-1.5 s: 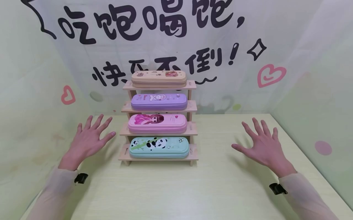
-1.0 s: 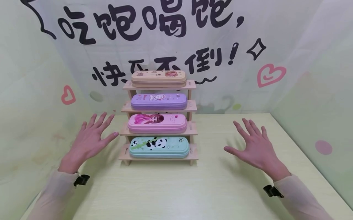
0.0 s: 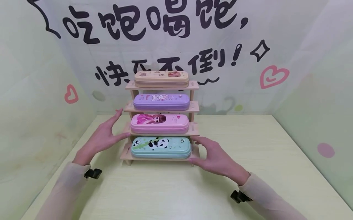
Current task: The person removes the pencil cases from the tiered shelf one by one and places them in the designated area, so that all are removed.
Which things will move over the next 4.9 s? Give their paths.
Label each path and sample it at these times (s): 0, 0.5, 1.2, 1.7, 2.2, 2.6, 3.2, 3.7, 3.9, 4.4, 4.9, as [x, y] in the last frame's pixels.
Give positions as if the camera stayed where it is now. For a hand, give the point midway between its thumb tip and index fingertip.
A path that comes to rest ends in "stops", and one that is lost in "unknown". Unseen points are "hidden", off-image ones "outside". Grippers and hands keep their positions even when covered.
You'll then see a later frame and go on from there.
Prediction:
mint green panda pencil case: [161, 147] [161, 147] [161, 147] [162, 148] [162, 147] [163, 148] [163, 149] [166, 150] [169, 151] [182, 154] [204, 154]
right hand: [189, 149] [184, 150] [182, 149] [182, 149] [182, 149] [182, 149] [181, 149] [185, 152] [189, 153] [202, 154] [224, 154]

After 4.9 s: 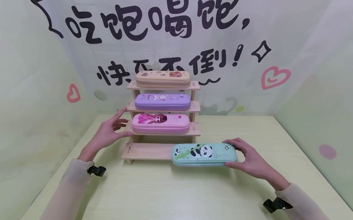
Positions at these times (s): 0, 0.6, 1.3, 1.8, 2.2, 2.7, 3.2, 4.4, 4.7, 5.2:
mint green panda pencil case: [204, 154] [229, 147] [240, 137] [239, 131] [238, 129] [238, 126] [235, 126] [232, 125] stops
right hand: [224, 154] [251, 149] [261, 139] [259, 132] [256, 130] [255, 126] [252, 125] stops

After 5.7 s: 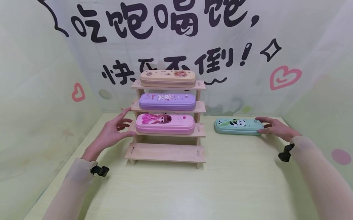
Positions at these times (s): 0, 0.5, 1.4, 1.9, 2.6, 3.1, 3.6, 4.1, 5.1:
right hand: [259, 125] [260, 124] [248, 132] [226, 135] [200, 130] [191, 125] stops

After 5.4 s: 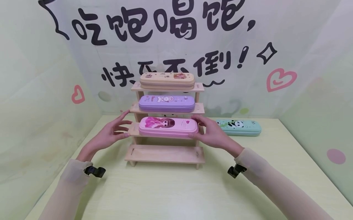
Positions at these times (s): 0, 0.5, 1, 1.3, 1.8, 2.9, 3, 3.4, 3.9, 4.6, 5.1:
pink princess pencil case: [168, 126] [168, 127] [168, 127] [169, 128] [169, 128] [180, 133] [182, 133] [195, 134] [216, 137] [249, 136] [249, 140]
right hand: [189, 126] [188, 126] [189, 127] [189, 127] [189, 127] [200, 133] [202, 133] [216, 135] [239, 138] [274, 139] [272, 141]

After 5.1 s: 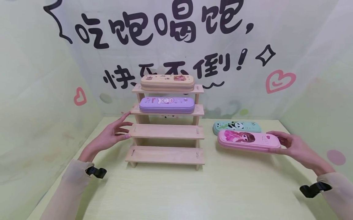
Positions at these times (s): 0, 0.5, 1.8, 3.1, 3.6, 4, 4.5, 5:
pink princess pencil case: [249, 141] [244, 141] [243, 141] [243, 142] [229, 142] stops
right hand: [271, 142] [265, 141] [264, 140] [265, 141] [267, 137] [255, 132] [230, 127] [209, 116]

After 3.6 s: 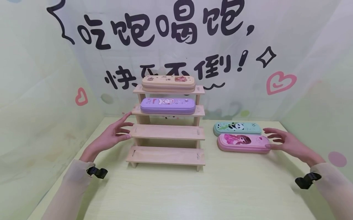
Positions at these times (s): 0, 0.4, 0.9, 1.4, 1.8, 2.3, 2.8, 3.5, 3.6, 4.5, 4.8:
right hand: [267, 138] [255, 133] [231, 127] [209, 117] [198, 110] [190, 105] [189, 104] [187, 106] stops

